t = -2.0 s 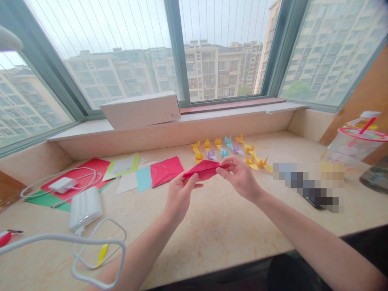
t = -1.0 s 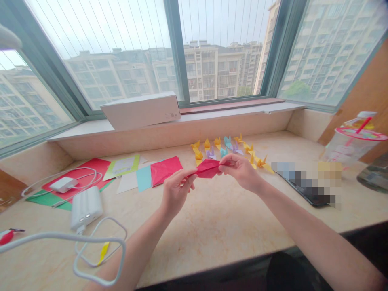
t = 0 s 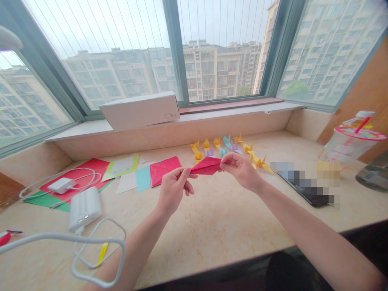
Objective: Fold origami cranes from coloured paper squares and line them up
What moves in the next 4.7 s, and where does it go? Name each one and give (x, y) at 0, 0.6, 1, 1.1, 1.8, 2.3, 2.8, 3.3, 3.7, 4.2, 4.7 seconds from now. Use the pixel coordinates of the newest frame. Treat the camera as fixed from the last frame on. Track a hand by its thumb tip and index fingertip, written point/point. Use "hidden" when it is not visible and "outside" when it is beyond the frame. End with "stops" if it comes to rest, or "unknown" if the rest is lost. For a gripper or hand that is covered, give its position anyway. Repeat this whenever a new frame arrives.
left hand: (191, 168)/(195, 176) (188, 167)/(193, 177) (196, 173)/(196, 171) (196, 173)/(195, 169) (193, 172)/(194, 168) (190, 172)/(191, 170) (188, 170)/(191, 168) (193, 170)/(194, 174) (192, 169)/(194, 170) (193, 169)/(196, 182) (194, 171)/(195, 182)

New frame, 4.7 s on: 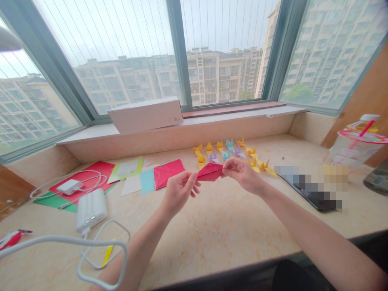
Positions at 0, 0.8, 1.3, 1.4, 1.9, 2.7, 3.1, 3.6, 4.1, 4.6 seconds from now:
partly folded red origami paper: (210, 172) (196, 171) (199, 174) (200, 176) (209, 176) (204, 174) (206, 176) (207, 173) (210, 174) (215, 177)
left hand: (198, 174)/(199, 184) (200, 174)/(207, 179) (201, 174)/(204, 177) (202, 175)/(205, 180) (214, 186)/(217, 190) (206, 181)/(208, 190) (205, 182)/(210, 191) (207, 184)/(211, 188) (204, 185)/(208, 197) unknown
right hand: (222, 171)/(225, 170) (211, 195)/(199, 187) (214, 186)/(207, 181) (214, 188)/(208, 184) (213, 182)/(211, 170) (213, 188)/(203, 185) (210, 180)/(210, 175) (214, 179)/(212, 176) (214, 181)/(211, 180) (213, 183)/(214, 181)

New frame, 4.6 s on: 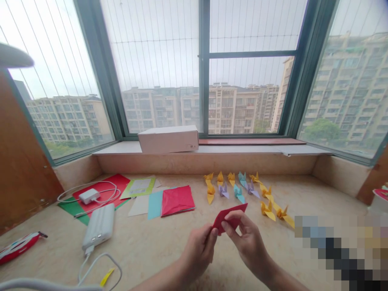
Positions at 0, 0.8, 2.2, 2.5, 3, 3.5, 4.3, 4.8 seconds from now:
partly folded red origami paper: (226, 217) (227, 217) (227, 216) (225, 218) (224, 217) (220, 213) (220, 216) (214, 209)
right hand: (223, 223)/(225, 221) (222, 226)/(225, 223) (225, 226)/(223, 223) (224, 227)/(221, 220) (223, 223)/(222, 212) (223, 226)/(218, 212) (232, 213)/(229, 204) (227, 223)/(220, 220)

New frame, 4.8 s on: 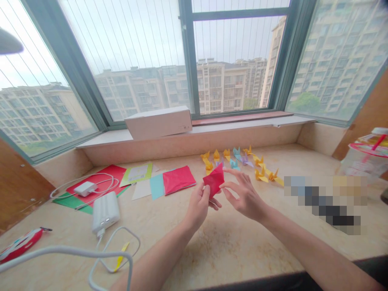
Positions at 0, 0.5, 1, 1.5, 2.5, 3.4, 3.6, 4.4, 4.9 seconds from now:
partly folded red origami paper: (214, 180) (215, 184) (216, 182) (220, 181) (219, 183) (219, 186) (217, 185) (223, 188) (227, 189)
left hand: (213, 184)/(215, 185) (215, 186)/(212, 184) (215, 187)/(212, 182) (219, 188)/(213, 176) (220, 190)/(219, 176) (217, 188)/(215, 176) (220, 190)/(213, 175) (217, 189)/(219, 178) (220, 193)/(220, 182)
right hand: (226, 190)/(221, 188) (223, 193)/(219, 193) (221, 196)/(220, 196) (224, 196)/(219, 198) (221, 197)/(222, 200) (226, 191)/(223, 188) (226, 191)/(222, 187) (227, 188)/(224, 182) (227, 184)/(225, 179)

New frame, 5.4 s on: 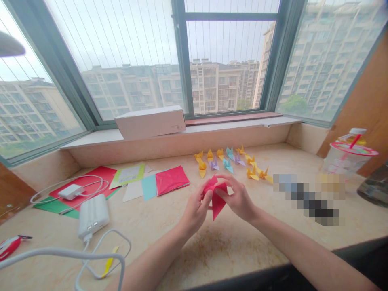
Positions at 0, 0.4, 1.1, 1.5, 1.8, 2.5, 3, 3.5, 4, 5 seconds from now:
partly folded red origami paper: (217, 196) (216, 197) (219, 199) (209, 189) (209, 191) (204, 186) (208, 182) (216, 181) (219, 179) (211, 177)
left hand: (211, 190)/(213, 180) (213, 190)/(214, 190) (218, 196)/(217, 198) (208, 187)/(206, 184) (212, 192)/(213, 194) (203, 183)/(204, 182) (198, 181)/(203, 180) (206, 184)/(207, 188) (209, 190)/(209, 201) (197, 184)/(203, 178)
right hand: (216, 189)/(214, 178) (218, 183)/(216, 182) (218, 180)/(216, 183) (213, 189)/(214, 184) (215, 189)/(216, 188) (214, 193)/(207, 185) (219, 183)/(214, 182) (223, 178)/(220, 172) (230, 168)/(232, 158) (226, 174)/(225, 168)

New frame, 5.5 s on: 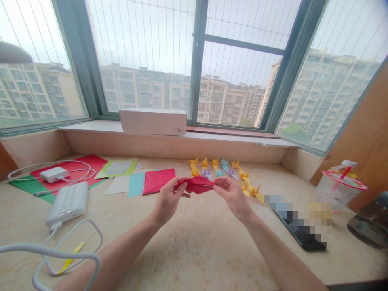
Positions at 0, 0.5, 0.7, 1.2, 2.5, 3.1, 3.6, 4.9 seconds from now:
partly folded red origami paper: (198, 185) (201, 187) (196, 190) (200, 195) (195, 199) stops
left hand: (188, 184)/(190, 180) (196, 190)/(193, 180) (197, 193)/(199, 193) (201, 198)/(201, 198) (201, 196)/(207, 195) (196, 191)/(204, 193) (200, 195)/(206, 198) (196, 191)/(200, 192)
right hand: (213, 186)/(213, 181) (205, 190)/(203, 191) (202, 194)/(201, 194) (206, 192)/(206, 190) (206, 198)/(201, 197) (206, 199)/(199, 198) (205, 198)/(200, 196) (208, 198)/(202, 196)

